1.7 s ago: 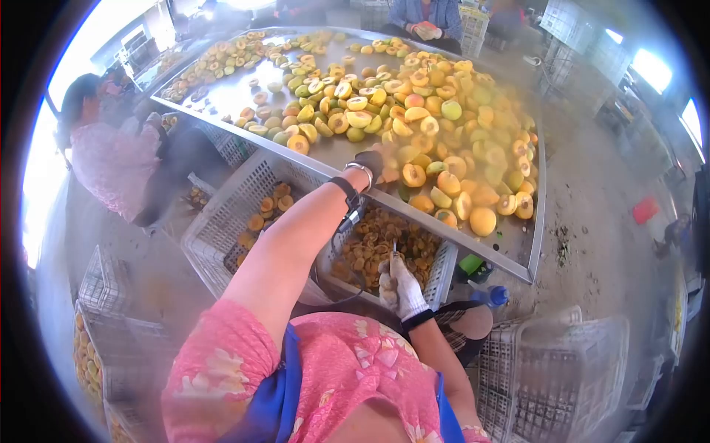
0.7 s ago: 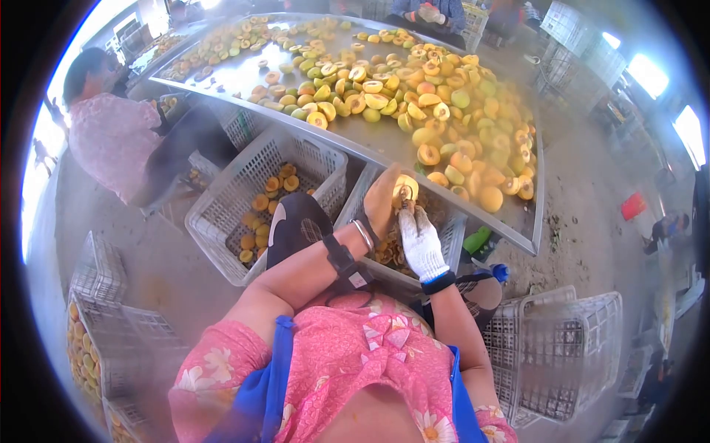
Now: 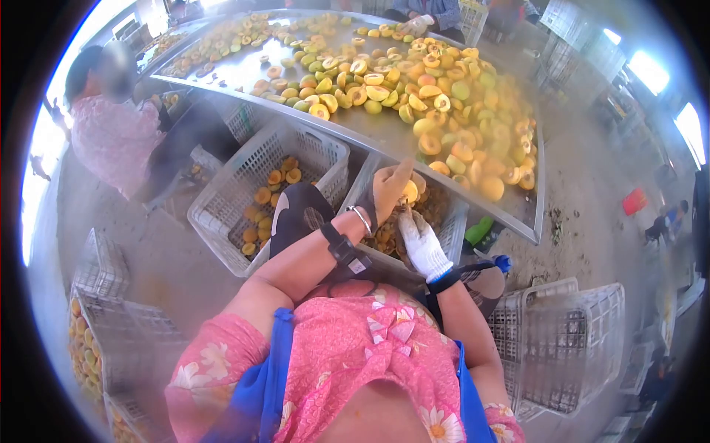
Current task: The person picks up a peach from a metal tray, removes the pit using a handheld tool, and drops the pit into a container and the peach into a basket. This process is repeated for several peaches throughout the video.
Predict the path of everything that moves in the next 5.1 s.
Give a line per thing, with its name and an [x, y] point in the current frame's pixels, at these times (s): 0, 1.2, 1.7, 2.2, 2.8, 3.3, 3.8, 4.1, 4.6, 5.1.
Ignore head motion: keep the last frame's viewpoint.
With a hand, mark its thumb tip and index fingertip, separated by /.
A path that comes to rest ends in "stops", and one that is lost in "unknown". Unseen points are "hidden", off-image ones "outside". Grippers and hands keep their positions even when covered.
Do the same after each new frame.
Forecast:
metal pitting tool: [405, 207] [409, 220] [405, 234] hidden hidden hidden [436, 220] [425, 220] [411, 234] [422, 208]
yellow peach half: [408, 193] [413, 207] [343, 161] hidden hidden hidden hidden hidden hidden hidden
peach pit with flesh: hidden hidden [398, 225] [476, 186] [484, 192] [485, 174] [433, 205] [423, 207] hidden hidden
yellow peach half: hidden hidden hidden hidden hidden hidden [428, 155] [407, 203] [389, 189] [409, 186]
left hand: [405, 160]/[419, 186] [420, 169]/[420, 201] [346, 129]/[352, 130] [450, 87]/[446, 75] [446, 91]/[445, 82] [442, 120]/[441, 102] [428, 158]/[437, 154] [411, 207]/[417, 184] [388, 175]/[398, 185] [397, 166]/[418, 168]
right hand: [401, 218]/[396, 218] [414, 220]/[408, 234] [403, 238]/[412, 234] [469, 193]/[477, 182] [469, 197]/[479, 186] [475, 186]/[483, 182] [431, 225]/[438, 224] [416, 230]/[425, 227] [407, 244]/[410, 237] [418, 217]/[421, 220]

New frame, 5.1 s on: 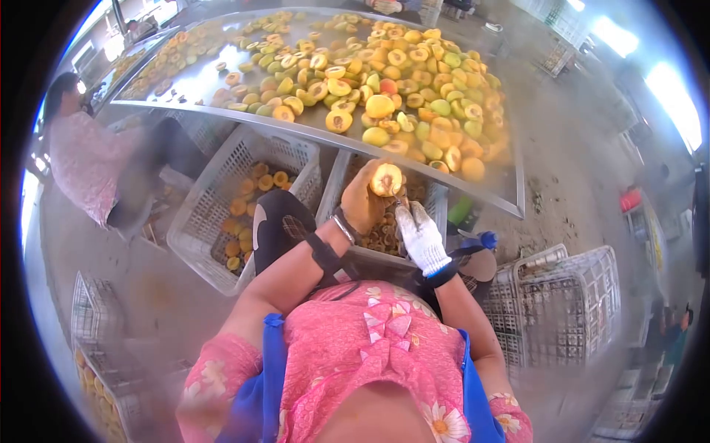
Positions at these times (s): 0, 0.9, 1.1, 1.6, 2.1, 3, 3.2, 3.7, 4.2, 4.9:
metal pitting tool: [402, 200] [383, 200] [383, 198] [390, 200] [387, 195] [386, 199] [383, 203] [384, 205] [379, 204] [393, 210]
yellow peach half: [386, 179] [382, 182] [379, 184] [386, 181] [386, 184] [385, 189] [385, 190] [390, 196] [375, 185] hidden
yellow peach half: [379, 106] [379, 106] [379, 106] [379, 106] [379, 106] [379, 106] [379, 106] [379, 106] [379, 106] [361, 109]
left hand: [371, 162]/[392, 160] [367, 162]/[385, 167] [366, 161]/[385, 168] [371, 162]/[387, 167] [370, 160]/[389, 167] [371, 166]/[387, 174] [371, 163]/[388, 174] [386, 160]/[398, 183] [355, 150]/[374, 162] [395, 110]/[379, 93]
right hand: [400, 210]/[402, 212] [380, 210]/[382, 203] [381, 211]/[383, 205] [384, 208]/[385, 206] [385, 206]/[386, 204] [383, 210]/[386, 208] [382, 214]/[379, 213] [390, 211]/[382, 230] [395, 209]/[381, 225] [390, 212]/[386, 222]

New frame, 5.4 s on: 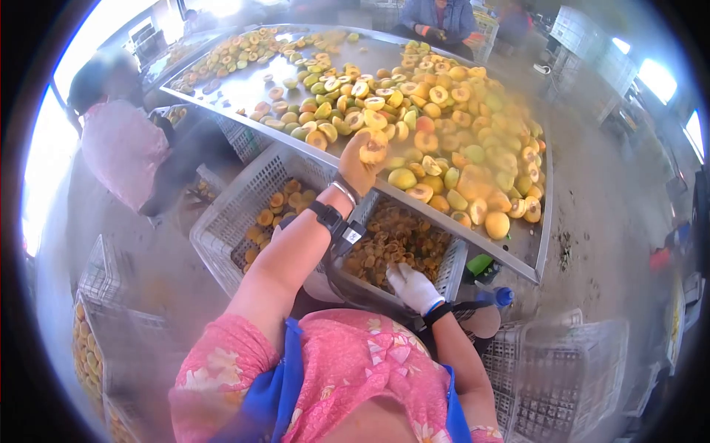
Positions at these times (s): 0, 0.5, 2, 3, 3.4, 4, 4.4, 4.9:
metal pitting tool: [393, 261] [404, 221] [393, 252] [423, 253] [416, 251] [423, 252] [434, 253] [428, 251]
yellow peach half: [373, 150] [390, 201] [405, 244] [365, 198] hidden hidden hidden hidden
left hand: [364, 134]/[375, 132] [379, 191]/[395, 186] [414, 216]/[418, 237] [350, 169]/[366, 178] [357, 165]/[355, 149] [417, 161]/[414, 154] [392, 166]/[386, 155] [409, 164]/[406, 156]
right hand: [390, 272]/[396, 274] [397, 231]/[403, 224] [396, 259]/[384, 272] [426, 254]/[413, 265] [421, 255]/[406, 268] [426, 257]/[412, 268] [435, 256]/[422, 266] [429, 255]/[416, 266]

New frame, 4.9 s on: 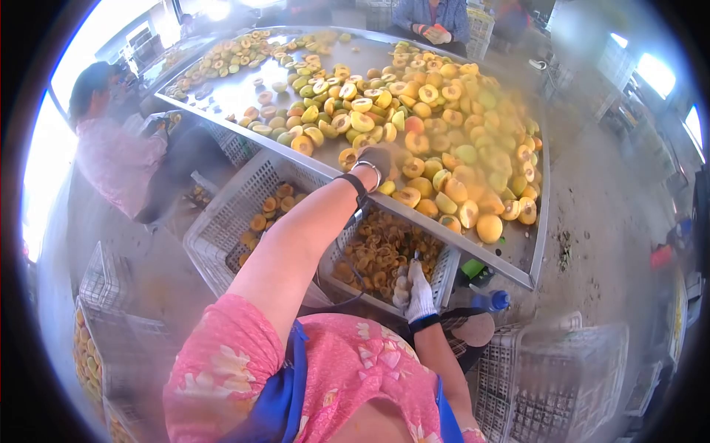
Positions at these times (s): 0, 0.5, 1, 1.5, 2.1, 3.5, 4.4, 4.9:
metal pitting tool: [416, 257] [445, 246] [415, 238] [386, 234] [374, 240] hidden [391, 263] [389, 244]
yellow peach half: hidden [348, 159] [362, 159] [365, 206] [366, 228] [360, 256] hidden hidden
left hand: [395, 167]/[392, 159] [358, 183]/[360, 177] [368, 163]/[361, 148] [365, 201]/[376, 188] [357, 206]/[380, 212] [360, 218]/[382, 240] [368, 159]/[369, 143] [368, 164]/[368, 161]
right hand: [417, 261]/[404, 272] [447, 250]/[430, 257] [412, 252]/[401, 255] [379, 246]/[386, 240] [369, 256]/[380, 247] [380, 255]/[363, 266] [394, 268]/[384, 282] [386, 252]/[378, 257]

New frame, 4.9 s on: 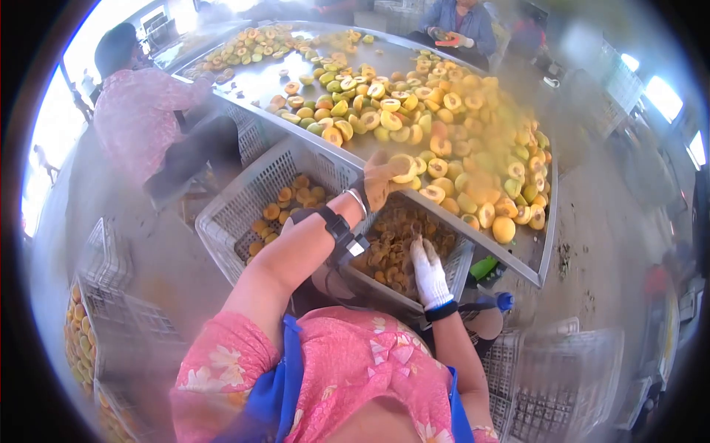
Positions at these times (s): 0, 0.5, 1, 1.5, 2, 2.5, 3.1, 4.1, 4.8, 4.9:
metal pitting tool: [418, 235] [421, 226] [411, 237] [408, 252] [410, 264] [419, 249] [451, 250] [426, 228] [414, 244] [416, 245]
yellow peach half: [402, 168] [414, 215] [413, 225] [416, 244] [389, 211] hidden hidden hidden hidden hidden
yellow peach half: hidden [433, 194] [433, 194] [433, 194] [433, 194] hidden hidden [427, 213] [421, 235] [421, 233]
left hand: [404, 158]/[403, 156] [406, 196]/[416, 197] [406, 193]/[423, 211] [430, 218]/[426, 244] [383, 182]/[397, 194] [481, 206]/[471, 182] [489, 207]/[483, 182] [417, 191]/[431, 195] [429, 206]/[438, 233] [424, 202]/[438, 227]
right hand: [415, 242]/[407, 247] [416, 238]/[417, 233] [407, 246]/[400, 246] [410, 256]/[394, 270] [422, 261]/[405, 275] [425, 257]/[411, 270] [453, 257]/[435, 266] [420, 241]/[423, 232] [422, 251]/[403, 265] [425, 251]/[406, 265]

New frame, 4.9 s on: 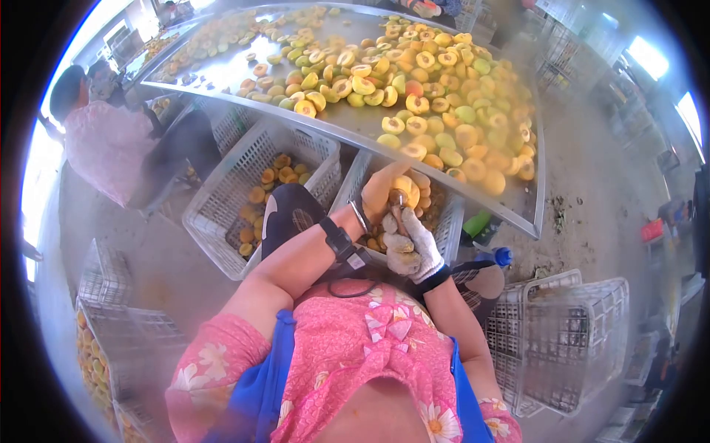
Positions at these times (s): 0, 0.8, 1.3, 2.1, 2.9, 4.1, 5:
metal pitting tool: [401, 204] [424, 205] [448, 199] [412, 177] [397, 196] [427, 207] [424, 178]
yellow peach half: hidden [483, 149] [458, 130] [407, 163] [407, 185] hidden hidden
left hand: [404, 159]/[422, 183] [485, 161]/[485, 140] [451, 117]/[464, 121] [397, 147]/[419, 148] [405, 148]/[424, 176] [475, 148]/[480, 136] [427, 157]/[430, 146]
right hand: [411, 210]/[393, 225] [431, 214]/[415, 223] [449, 207]/[434, 215] [408, 189]/[408, 184] [404, 203]/[390, 219] [432, 216]/[418, 226] [419, 194]/[421, 185]

